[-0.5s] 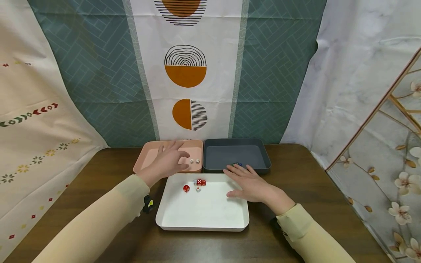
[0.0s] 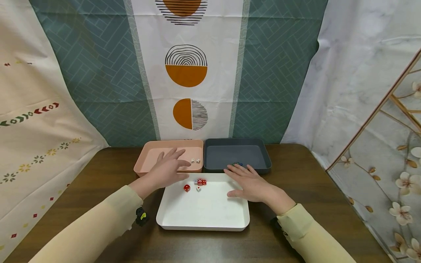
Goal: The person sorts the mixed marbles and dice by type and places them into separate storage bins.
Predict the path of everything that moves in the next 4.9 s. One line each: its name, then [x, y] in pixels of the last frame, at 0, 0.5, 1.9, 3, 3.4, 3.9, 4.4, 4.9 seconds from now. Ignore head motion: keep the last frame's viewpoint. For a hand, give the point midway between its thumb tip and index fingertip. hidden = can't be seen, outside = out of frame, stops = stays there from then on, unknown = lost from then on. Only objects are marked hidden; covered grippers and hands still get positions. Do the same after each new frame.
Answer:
red die: [187, 188] [187, 188] [187, 188] [186, 185] [185, 179] [185, 172] [183, 165] [183, 159]
left hand: [186, 172] [185, 182] [183, 191] [183, 189] [182, 183] [181, 176] [180, 168] [180, 162]

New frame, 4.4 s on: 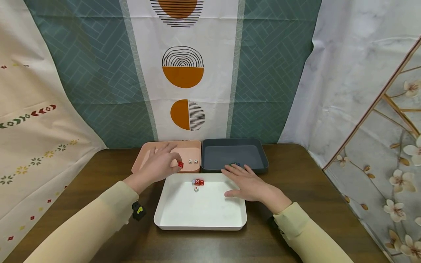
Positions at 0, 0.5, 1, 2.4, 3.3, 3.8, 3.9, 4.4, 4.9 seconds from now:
red die: [181, 165] [180, 159] [180, 158] [181, 158] [182, 157] [183, 157] [183, 157] [183, 161] [183, 161]
left hand: [178, 168] [177, 162] [177, 161] [179, 162] [180, 160] stops

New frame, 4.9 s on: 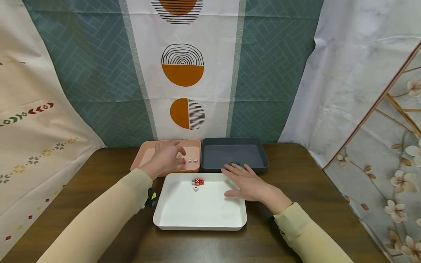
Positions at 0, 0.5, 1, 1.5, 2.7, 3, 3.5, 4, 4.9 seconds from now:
left hand: [182, 159] [186, 166] [187, 176] [190, 183] [190, 187] [190, 190] [187, 190] [188, 190] [184, 183]

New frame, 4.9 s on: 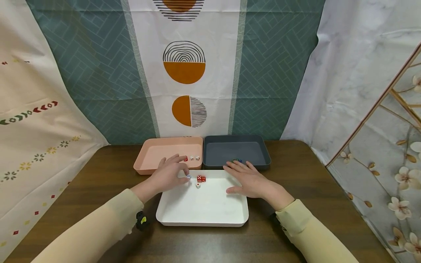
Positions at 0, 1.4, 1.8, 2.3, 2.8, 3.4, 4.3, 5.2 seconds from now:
white die with blue dots: [189, 177] [175, 157] [175, 155] [176, 153] [176, 153] [177, 154] [177, 161] [177, 161]
left hand: [186, 181] [172, 160] [172, 157] [172, 156] [172, 155] [173, 155] [173, 158] [181, 156]

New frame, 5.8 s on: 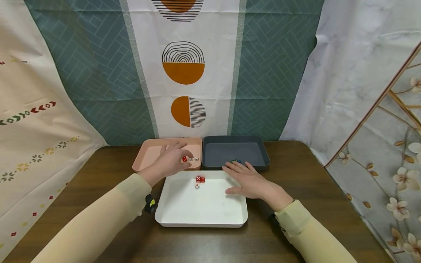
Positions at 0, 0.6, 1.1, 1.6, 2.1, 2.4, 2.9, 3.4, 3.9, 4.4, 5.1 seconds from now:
white die with red dot: [197, 186] [197, 186] [197, 186] [197, 186] [196, 187] [196, 187] [195, 182] [191, 176] [185, 170] [179, 164] [172, 158]
left hand: [189, 162] [194, 175] [197, 184] [194, 189] [194, 190] [194, 190] [192, 187] [187, 180] [182, 173] [176, 167] [168, 160]

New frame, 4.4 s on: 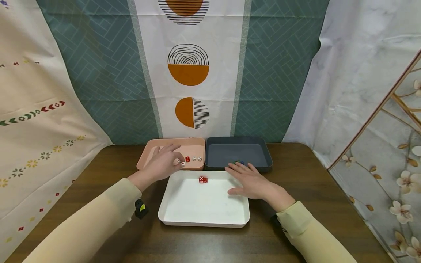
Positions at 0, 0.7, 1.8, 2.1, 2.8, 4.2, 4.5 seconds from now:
white die with red dot: [183, 164] [175, 158] [173, 157] [173, 157] [174, 162] hidden hidden
left hand: [179, 166] [172, 159] [171, 159] [170, 159] [170, 159] [190, 167] [193, 172]

